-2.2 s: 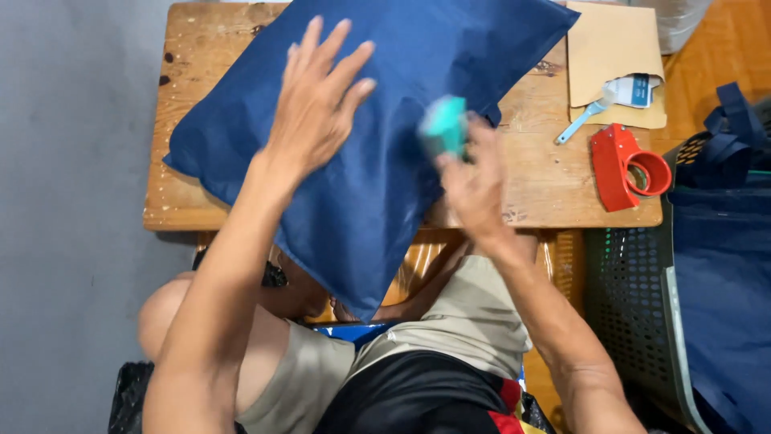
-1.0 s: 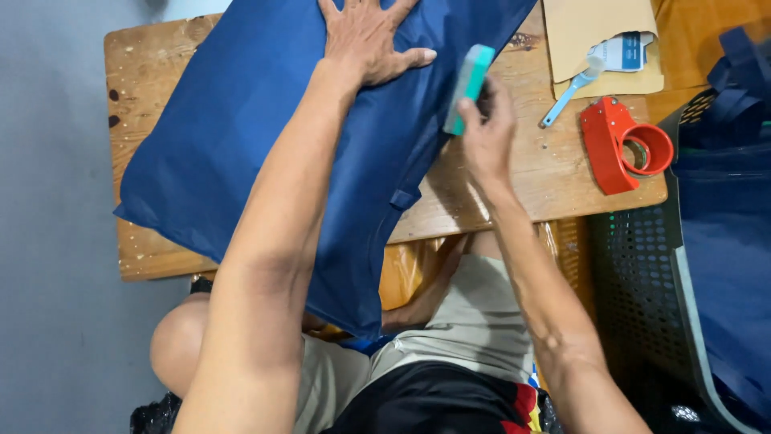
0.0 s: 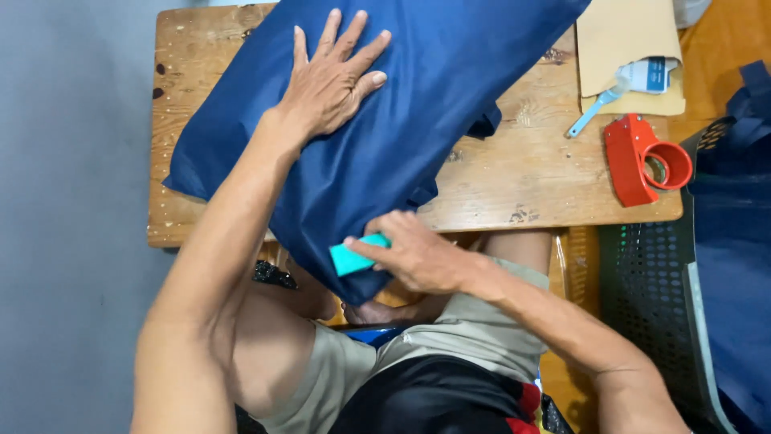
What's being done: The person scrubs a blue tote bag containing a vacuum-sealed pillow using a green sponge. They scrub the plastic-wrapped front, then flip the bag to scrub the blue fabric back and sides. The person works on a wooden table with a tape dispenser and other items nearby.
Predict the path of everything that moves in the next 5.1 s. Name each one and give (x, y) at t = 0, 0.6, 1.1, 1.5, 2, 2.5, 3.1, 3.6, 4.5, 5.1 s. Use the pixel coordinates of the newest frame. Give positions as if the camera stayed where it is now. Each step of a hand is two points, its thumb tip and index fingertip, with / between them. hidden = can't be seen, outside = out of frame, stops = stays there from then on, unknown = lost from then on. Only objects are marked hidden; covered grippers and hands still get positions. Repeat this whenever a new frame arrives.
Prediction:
stuffed blue tote bag: (371, 102) (347, 106) (357, 105) (354, 105) (342, 110) (338, 114) (357, 108) (348, 122) (353, 116) (345, 119)
green scrubbing sponge: (360, 253) (423, 4) (343, 231) (402, 82) (381, 11) (278, 147) (262, 216) (271, 52) (228, 188) (214, 183)
left hand: (380, 75)/(385, 33) (279, 189)/(206, 204) (299, 217)/(238, 205) (293, 220)/(273, 209) (274, 217)/(278, 210) (249, 212)/(260, 217) (246, 198)/(256, 200) (264, 213)/(266, 208) (224, 185)/(238, 193) (228, 191)/(237, 195)
right hand: (380, 249)/(351, 233) (433, 28)/outside (354, 238)/(331, 205) (403, 107)/(437, 79) (380, 43)/(390, 26) (309, 166)/(295, 132) (282, 230)/(253, 212) (292, 71)/(290, 45) (245, 199)/(220, 174) (237, 180)/(232, 165)

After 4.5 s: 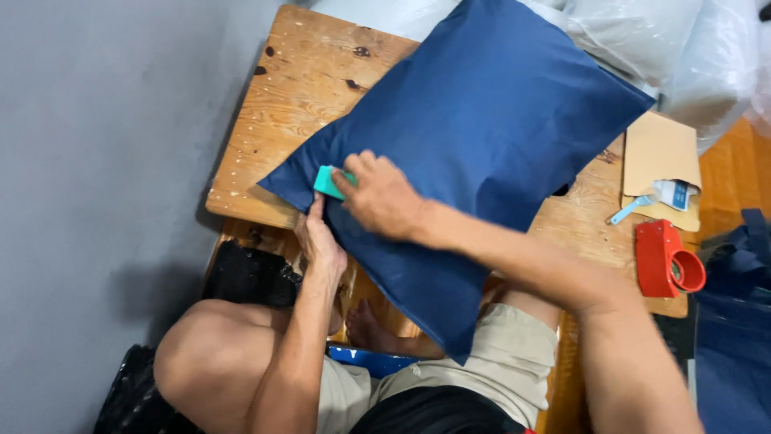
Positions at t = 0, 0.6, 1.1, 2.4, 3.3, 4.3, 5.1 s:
stuffed blue tote bag: (464, 154) (461, 155) (456, 158) (464, 159) (475, 141) (479, 128) (472, 137)
green scrubbing sponge: (337, 183) (313, 174) (371, 85) (428, 281) (473, 242) (463, 313) (458, 188)
left hand: (326, 180)/(326, 190) (332, 186)/(329, 192) (334, 168)/(325, 185) (297, 170)/(313, 176) (405, 182)/(382, 192) (366, 168)/(381, 172) (385, 207)/(430, 216)
right hand: (347, 198)/(336, 169) (336, 178)/(334, 163) (378, 97)/(383, 91) (442, 283)/(427, 273) (478, 259)/(471, 227) (485, 311)/(462, 297) (452, 219)/(466, 189)

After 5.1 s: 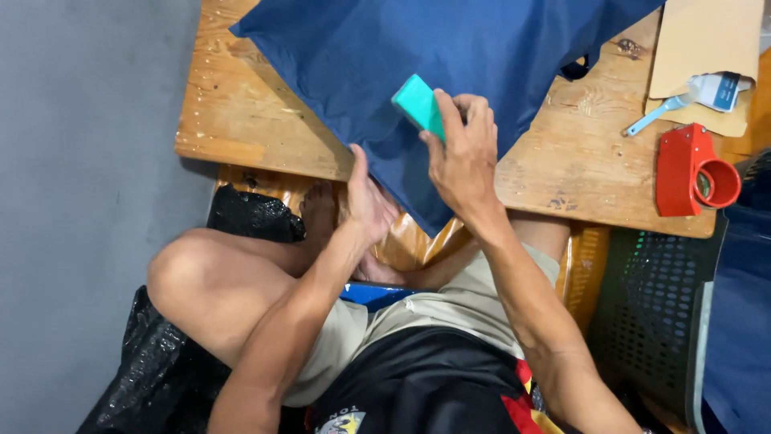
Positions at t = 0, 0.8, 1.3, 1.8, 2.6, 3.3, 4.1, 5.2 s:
stuffed blue tote bag: (443, 42) (444, 56) (467, 27) (450, 30) (460, 31) (465, 34) (470, 29) (450, 34)
green scrubbing sponge: (423, 107) (419, 223) (527, 58) (508, 86) outside outside outside outside
left hand: (348, 138)/(405, 146) (391, 160)/(419, 162) (402, 185)/(389, 193) (385, 180)/(379, 180) (422, 188)/(405, 210) (457, 199)/(428, 201) (394, 161)/(381, 175) (319, 125)/(323, 128)
right hand: (420, 145)/(431, 107) (423, 241)/(418, 208) (518, 86)/(546, 57) (502, 109)/(529, 82) (539, 11)/outside outside outside outside

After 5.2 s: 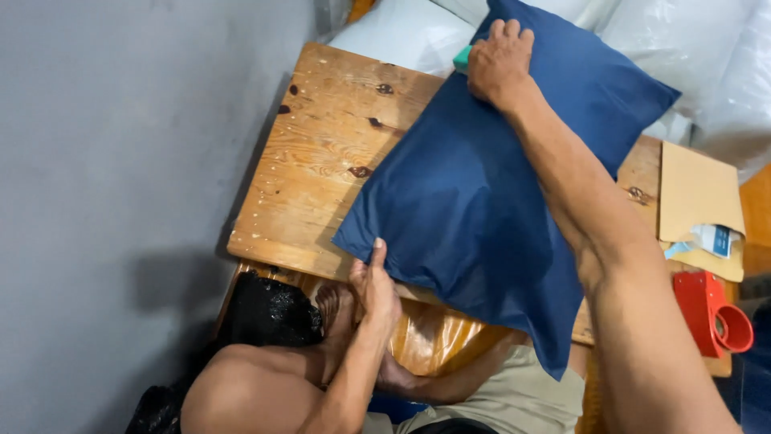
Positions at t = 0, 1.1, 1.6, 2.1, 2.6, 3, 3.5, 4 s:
stuffed blue tote bag: (506, 181) (512, 178) (544, 163) (540, 179) (543, 186) (533, 182) (547, 183) (552, 182)
green scrubbing sponge: (467, 59) (424, 177) (545, 164) (429, 250) (512, 204) (440, 298) (511, 227) (452, 271)
left hand: (377, 240)/(378, 241) (383, 242)/(377, 252) (440, 271)/(429, 266) (362, 247)/(424, 234) (368, 246)/(435, 234) (379, 232)/(418, 223) (451, 260)/(448, 267) (437, 281)/(430, 269)
right hand: (469, 64)/(476, 56) (427, 209)/(440, 168) (542, 188)/(558, 150) (434, 265)/(445, 237) (502, 232)/(518, 203) (443, 316)/(442, 285) (506, 248)/(527, 231) (455, 282)/(480, 266)

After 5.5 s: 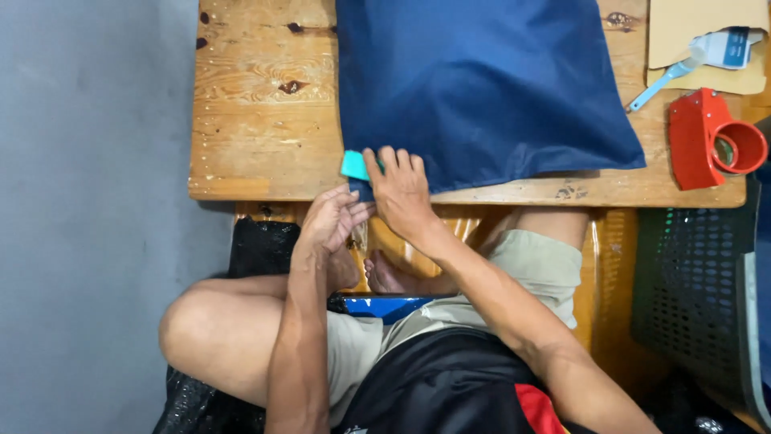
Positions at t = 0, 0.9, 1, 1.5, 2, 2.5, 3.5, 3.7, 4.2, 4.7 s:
stuffed blue tote bag: (472, 48) (473, 46) (475, 39) (466, 38) (467, 42) (461, 44) (461, 51) (461, 51) (464, 49) (424, 62)
green scrubbing sponge: (363, 166) (580, 158) (529, 141) (597, 103) (507, 134) (492, 157) (558, 71) (569, 87) (548, 132) (475, 312)
left hand: (359, 196)/(364, 185) (374, 165)/(369, 179) (418, 161)/(408, 176) (432, 160)/(422, 161) (445, 152)/(439, 147) (463, 168)/(446, 164) (445, 182)/(427, 178) (446, 182)/(429, 177) (448, 171)/(435, 172) (361, 174)/(343, 173)
right hand: (372, 182)/(367, 154) (550, 171)/(589, 155) (506, 159)/(546, 138) (574, 110)/(617, 98) (496, 157)/(523, 140) (490, 180)/(517, 152) (538, 87)/(567, 77) (554, 96)/(574, 98) (565, 132)/(569, 109) (483, 322)/(463, 299)

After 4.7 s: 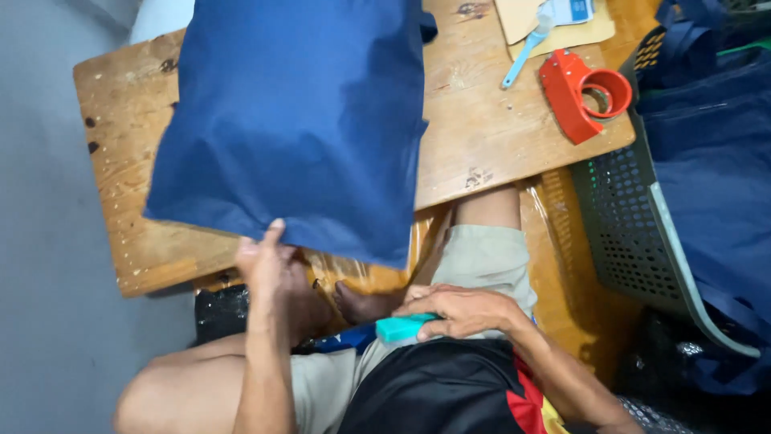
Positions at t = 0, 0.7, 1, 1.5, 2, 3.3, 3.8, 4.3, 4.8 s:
stuffed blue tote bag: (301, 102) (294, 133) (289, 136) (282, 133) (284, 133) (283, 124) (282, 124) (282, 124) (286, 115)
green scrubbing sponge: (406, 327) (303, 185) (371, 11) (284, 34) (194, 135) outside (449, 15) (444, 8) (326, 81)
left hand: (279, 224)/(265, 227) (297, 172)/(221, 105) (304, 166)/(228, 104) (312, 173)/(234, 114) (314, 183)/(261, 137) (329, 162)/(237, 87) (311, 151)/(228, 74) (336, 171)/(261, 75) (336, 175)/(261, 79)
right hand: (414, 335)/(395, 316) (311, 207)/(301, 178) (376, 34)/outside (291, 56)/(281, 36) (202, 131)/(179, 122) (427, 15)/outside (436, 31)/outside (437, 21)/(453, 1) (335, 104)/(337, 52)

